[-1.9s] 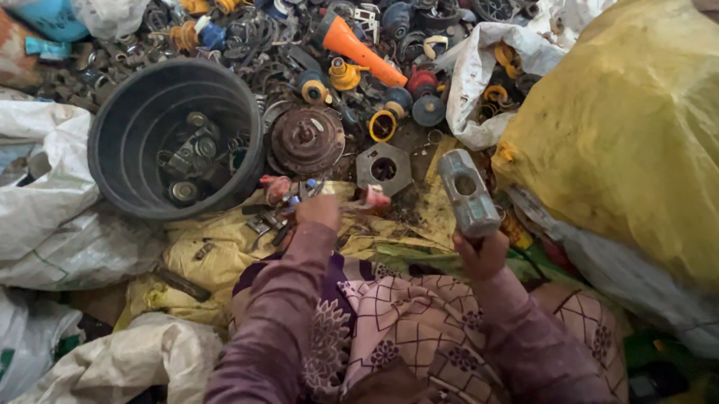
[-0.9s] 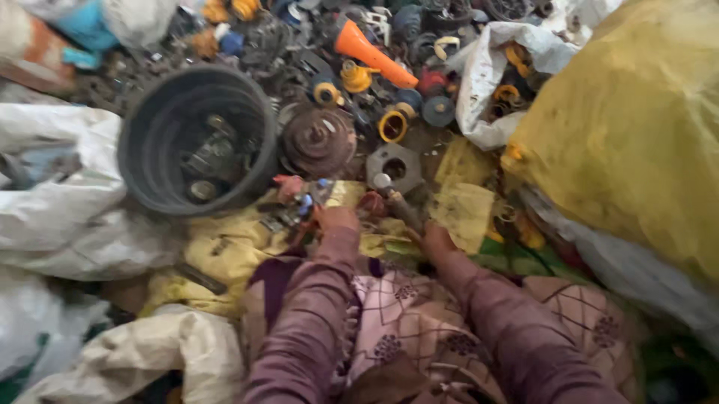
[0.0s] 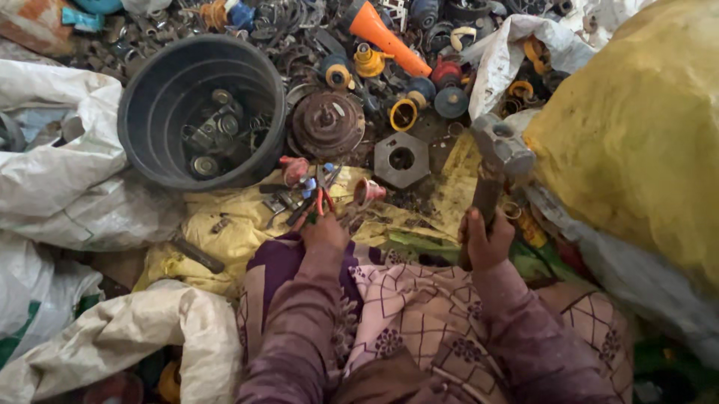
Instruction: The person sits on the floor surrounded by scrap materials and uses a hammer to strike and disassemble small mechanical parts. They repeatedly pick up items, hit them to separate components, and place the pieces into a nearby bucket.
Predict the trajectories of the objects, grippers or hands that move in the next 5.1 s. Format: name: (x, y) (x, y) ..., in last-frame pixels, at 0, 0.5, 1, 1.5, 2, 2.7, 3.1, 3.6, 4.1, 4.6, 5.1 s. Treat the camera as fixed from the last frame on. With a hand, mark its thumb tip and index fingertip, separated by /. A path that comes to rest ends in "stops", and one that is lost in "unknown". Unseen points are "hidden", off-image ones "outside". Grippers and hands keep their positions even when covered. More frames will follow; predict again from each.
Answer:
hammer with wooden handle: (490, 185) (475, 185) (437, 198) (462, 188) (462, 221) (468, 236) (467, 241) (464, 247) stops
red gas regulator: (368, 193) (385, 203) (392, 207) (403, 210) (351, 195) outside outside hidden hidden hidden hidden
pliers with worn red and dark handles: (347, 218) (358, 215) (363, 213) (369, 226) (307, 280) outside outside (311, 302) (339, 291) (365, 279) (365, 279)
left hand: (345, 226)/(333, 217) (363, 219)/(340, 217) (356, 219)/(342, 220) (350, 233)/(348, 227) (320, 290)/(303, 292) outside outside (348, 278)/(348, 264) (398, 245)/(391, 246) (376, 200)/(383, 205) (375, 189)/(387, 199)
right hand: (476, 210)/(471, 213) (464, 211)/(459, 215) (430, 217)/(442, 210) (461, 216)/(464, 232) (457, 231)/(473, 240) (456, 235)/(471, 239) (451, 257)/(451, 233) (463, 236)/(475, 223) (523, 218)/(531, 213) (435, 234)/(421, 208) (440, 197)/(444, 188)

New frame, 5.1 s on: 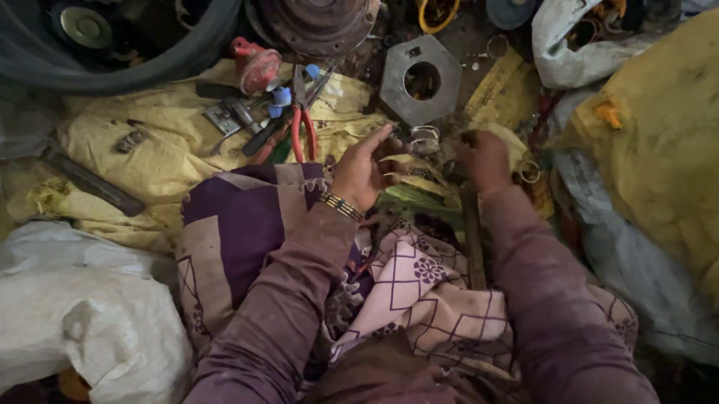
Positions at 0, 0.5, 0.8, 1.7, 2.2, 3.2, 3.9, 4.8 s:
small metal ring: (424, 139) hidden hidden hidden hidden hidden hidden (413, 268)
small metal ring: (497, 46) (497, 46) (497, 46) hidden hidden hidden hidden (415, 220)
left hand: (383, 128)/(395, 143) (381, 132)/(388, 141) (380, 130)/(388, 136) (383, 128)/(390, 136) (383, 125)/(391, 132) (394, 138)/(388, 139) (365, 169)/(360, 164) (409, 230)/(439, 237)
right hand: (450, 141)/(457, 129) (459, 149)/(464, 136) (450, 152)/(449, 136) (485, 85)/(495, 45) (496, 75)/(501, 62) (498, 121)/(506, 108) (519, 214)/(515, 200) (506, 204)/(496, 184)

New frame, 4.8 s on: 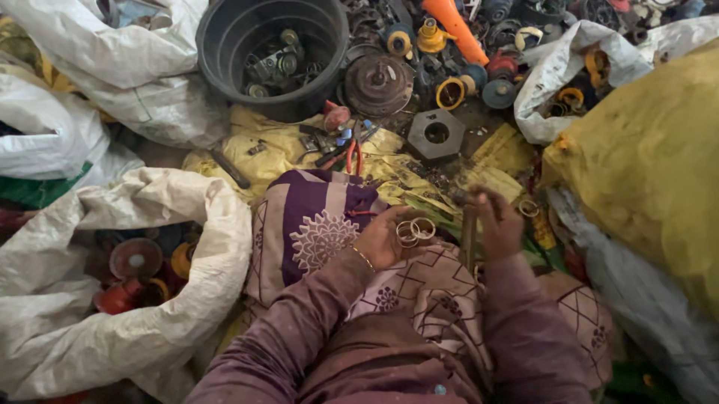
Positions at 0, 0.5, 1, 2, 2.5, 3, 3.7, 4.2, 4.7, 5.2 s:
blue gas regulator with metal stem: (499, 93) (499, 93) (499, 93) hidden hidden (460, 107) (414, 185) (408, 168) (401, 169) (421, 161)
left hand: (405, 203)/(428, 213) (322, 185)/(332, 182) (218, 94)/(169, 81) (370, 148)/(368, 138) (439, 134)/(442, 128) (471, 118)/(464, 110) (409, 174)/(415, 173) (389, 154)/(403, 154) (390, 146)/(413, 155) (408, 160)/(410, 176)
right hand: (484, 198)/(480, 190) (482, 199)/(478, 201) (475, 207)/(476, 210) (481, 177)/(484, 178) (449, 182)/(453, 184) (451, 179)/(456, 183) (460, 178)/(454, 193) (450, 187)/(440, 195) (446, 176)/(419, 207) (451, 180)/(441, 188)

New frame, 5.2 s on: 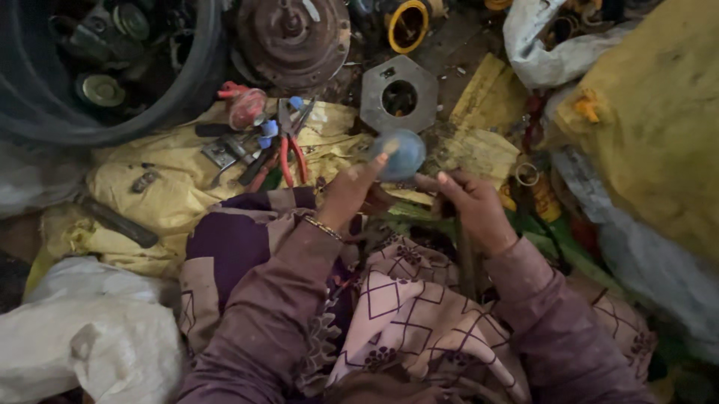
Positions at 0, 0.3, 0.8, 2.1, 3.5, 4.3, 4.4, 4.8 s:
hammer with wooden handle: (464, 241) (464, 241) (464, 241) (521, 105) (421, 152) (427, 133) (460, 122) (409, 143)
blue gas regulator with metal stem: (397, 156) (411, 164) (380, 151) (357, 142) stops
left hand: (379, 159)/(383, 168) (387, 196)/(365, 150) (380, 167)/(387, 151) (373, 152)/(370, 149) (371, 145)/(367, 152) (369, 148)/(364, 149) stops
right hand: (443, 177)/(429, 184) (445, 177)/(436, 194) (464, 162)/(462, 170) (470, 167)/(496, 135) (418, 169)/(431, 171) (422, 163)/(427, 179) (448, 163)/(451, 178) (412, 168)/(427, 181)

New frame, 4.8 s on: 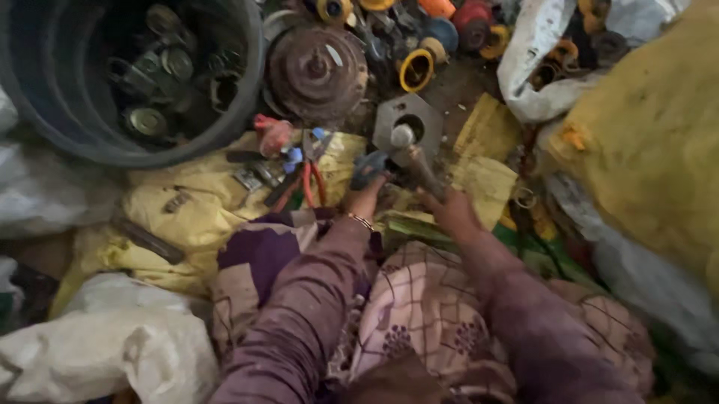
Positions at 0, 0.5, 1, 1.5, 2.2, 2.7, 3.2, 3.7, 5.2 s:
hammer with wooden handle: (421, 168) (435, 174) (558, 172) (497, 130) (597, 137) (446, 162) (419, 172) (464, 212) (469, 249)
blue gas regulator with metal stem: (370, 169) (370, 168) (371, 168) (368, 167) (370, 168) (370, 166) (368, 167) (364, 159) (321, 246)
left hand: (382, 174)/(373, 174) (384, 175)/(375, 182) (382, 172)/(369, 188) (379, 175)/(369, 170) (382, 174)/(377, 183) (384, 173)/(371, 188) (385, 170)/(369, 183) (384, 178)/(376, 168) (325, 263)/(331, 234)
right hand: (422, 192)/(436, 204) (428, 186)/(440, 199) (474, 187)/(467, 196) (477, 175)/(472, 190) (525, 182)/(510, 181) (443, 197)/(453, 209) (422, 187)/(431, 191) (451, 225)/(465, 233) (515, 262)/(500, 263)

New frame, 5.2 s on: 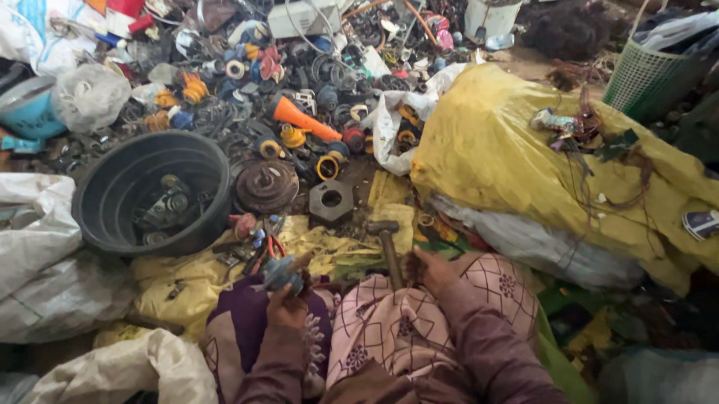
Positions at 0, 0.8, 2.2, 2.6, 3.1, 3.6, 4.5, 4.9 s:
blue gas regulator with metal stem: (282, 275) (322, 296) (297, 349) (308, 329) (304, 306) (293, 332) (299, 339) (311, 296)
left hand: (287, 284)/(288, 267) (312, 309)/(328, 279) (271, 365)/(301, 303) (287, 335)/(296, 296) (294, 300)/(294, 282) (244, 369)/(281, 283) (283, 336)/(329, 282) (309, 292)/(289, 275)
right hand: (415, 243)/(408, 249) (399, 259)/(377, 296) (332, 368)/(371, 370) (340, 358)/(371, 355) (333, 333)/(330, 327) (335, 386)/(375, 379) (328, 390)/(364, 382) (337, 321)/(348, 328)

